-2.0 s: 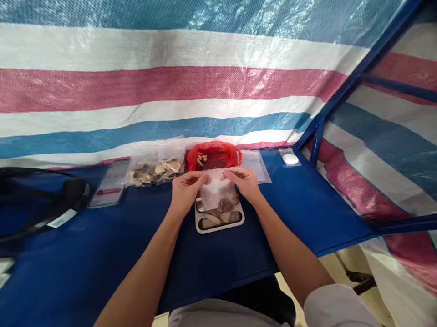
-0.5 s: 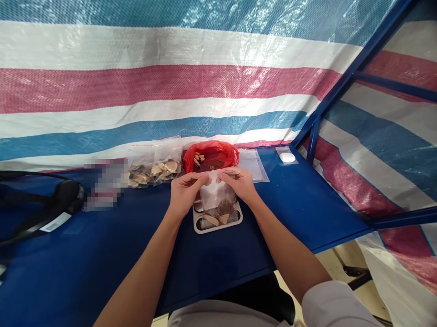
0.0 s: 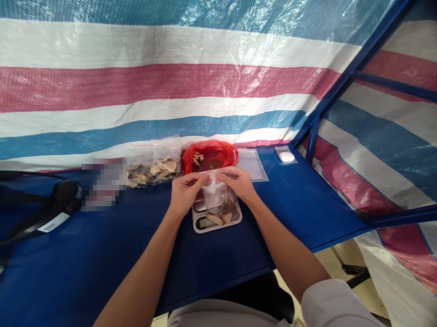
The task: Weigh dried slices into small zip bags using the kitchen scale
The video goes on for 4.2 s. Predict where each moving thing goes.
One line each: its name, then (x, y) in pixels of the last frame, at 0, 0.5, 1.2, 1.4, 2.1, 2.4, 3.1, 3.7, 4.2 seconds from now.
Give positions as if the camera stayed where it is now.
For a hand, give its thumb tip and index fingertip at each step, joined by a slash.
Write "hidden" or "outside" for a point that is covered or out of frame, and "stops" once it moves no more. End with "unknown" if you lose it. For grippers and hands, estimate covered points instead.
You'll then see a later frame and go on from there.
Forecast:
right hand: (217, 176)/(217, 176) (221, 172)/(219, 175) (222, 173)/(218, 176) (220, 173)/(217, 180) (218, 174)/(217, 179) (221, 171)/(219, 175) (218, 173)/(215, 174) (218, 173)/(216, 175) (223, 169)/(220, 171)

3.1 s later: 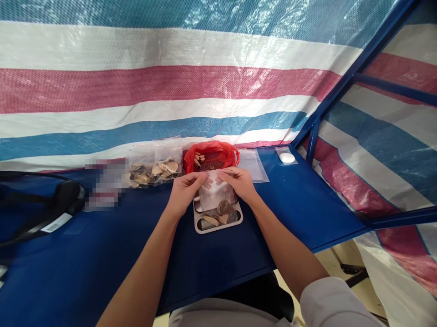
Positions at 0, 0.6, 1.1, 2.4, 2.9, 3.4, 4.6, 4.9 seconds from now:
clear zip bag full of dried slices: (216, 199) (215, 199) (215, 196) (134, 150) (136, 158) (139, 159) (141, 165) (141, 165)
left hand: (209, 177)/(209, 178) (212, 177)/(211, 176) (203, 173)/(205, 175) (138, 162)/(140, 152) (147, 169)/(149, 161) (147, 168)/(149, 162) (188, 198)/(188, 185) (188, 198)/(188, 184)
right hand: (219, 175)/(217, 175) (220, 174)/(217, 176) (224, 170)/(221, 172) (135, 145)/(137, 144) (156, 163)/(150, 158) (156, 170)/(154, 164) (244, 186)/(238, 177) (244, 186)/(239, 178)

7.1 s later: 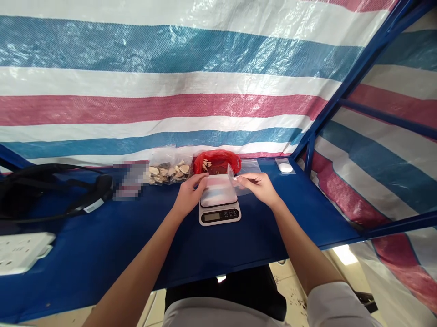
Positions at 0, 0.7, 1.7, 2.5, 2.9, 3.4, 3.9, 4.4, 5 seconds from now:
small clear zip bag: (224, 184) (217, 177) (214, 178) (206, 177) (211, 176) (209, 180) (213, 177) (211, 177) (209, 177)
left hand: (207, 179)/(209, 175) (207, 168)/(207, 171) (203, 161)/(201, 166) (208, 162)/(205, 172) (213, 165)/(211, 174) (207, 167)/(203, 175) (222, 177)/(211, 157) (219, 173)/(213, 161) (220, 179)/(213, 162)
right hand: (238, 180)/(233, 181) (230, 170)/(225, 173) (217, 159)/(215, 161) (211, 163)/(210, 167) (209, 163)/(210, 170) (217, 166)/(218, 170) (218, 166)/(219, 171) (219, 165)/(219, 171) (211, 170)/(213, 176)

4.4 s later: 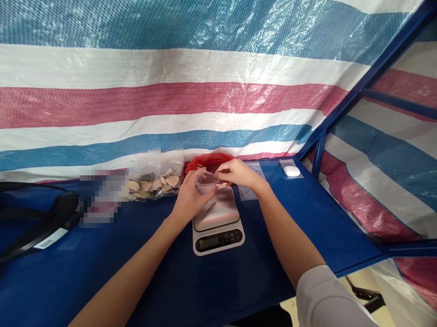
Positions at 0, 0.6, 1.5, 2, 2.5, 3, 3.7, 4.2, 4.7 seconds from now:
small clear zip bag: (208, 192) (205, 192) (187, 184) (182, 186) (183, 188) (183, 187) (196, 190) stops
small pinch of dried slices: hidden hidden hidden hidden (200, 172) (202, 169) (202, 175) (198, 178) (194, 180)
left hand: (217, 186)/(209, 170) (218, 192)/(209, 170) (199, 175)/(191, 164) (195, 175)/(190, 164) (196, 176)/(191, 165) (196, 176)/(191, 165) (207, 184)/(204, 167) (208, 185)/(206, 169) (204, 183)/(202, 167)
right hand: (216, 176)/(217, 182) (207, 183)/(209, 191) (214, 174)/(210, 175) (195, 177)/(196, 173) (199, 174)/(197, 173) (202, 170)/(200, 169) (206, 175)/(201, 176) unknown

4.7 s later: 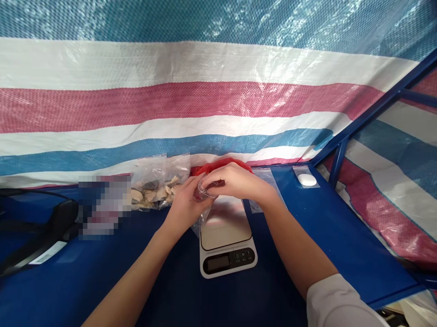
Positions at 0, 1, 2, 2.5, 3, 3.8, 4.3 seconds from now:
small clear zip bag: (203, 203) (196, 199) (201, 198) (204, 202) (200, 201) (194, 197) (194, 196)
pale dried slice: hidden hidden (214, 175) (205, 189) hidden hidden hidden
left hand: (214, 194)/(211, 176) (207, 189)/(204, 172) (212, 192)/(209, 172) (213, 196)/(214, 179) (212, 193)/(210, 175) (205, 188)/(200, 171) (206, 187)/(200, 171)
right hand: (212, 188)/(206, 195) (214, 178)/(211, 176) (215, 177)/(213, 178) (210, 190)/(208, 197) (210, 187)/(206, 189) (207, 178)/(203, 176) (205, 176)/(202, 176)

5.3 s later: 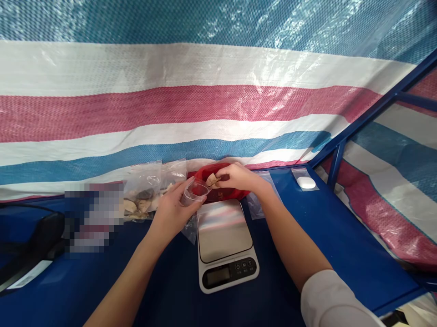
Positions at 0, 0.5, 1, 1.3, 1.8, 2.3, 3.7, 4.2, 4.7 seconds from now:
small clear zip bag: (193, 204) (201, 206) (203, 212) (204, 213) (205, 212) (213, 212) (224, 212) stops
bunch of beige dried slices: (212, 181) (208, 191) (203, 199) (203, 203) hidden hidden hidden hidden hidden
left hand: (205, 197)/(198, 179) (215, 203)/(210, 181) (217, 207)/(213, 182) (217, 206)/(212, 179) (219, 204)/(210, 176) (220, 217)/(210, 184) (192, 240)/(191, 217) unknown
right hand: (216, 185)/(216, 187) (214, 196)/(215, 199) (213, 200)/(222, 208) (214, 201)/(220, 208) (209, 204)/(209, 213) (226, 207)/(221, 206) (261, 226)/(255, 210) stops

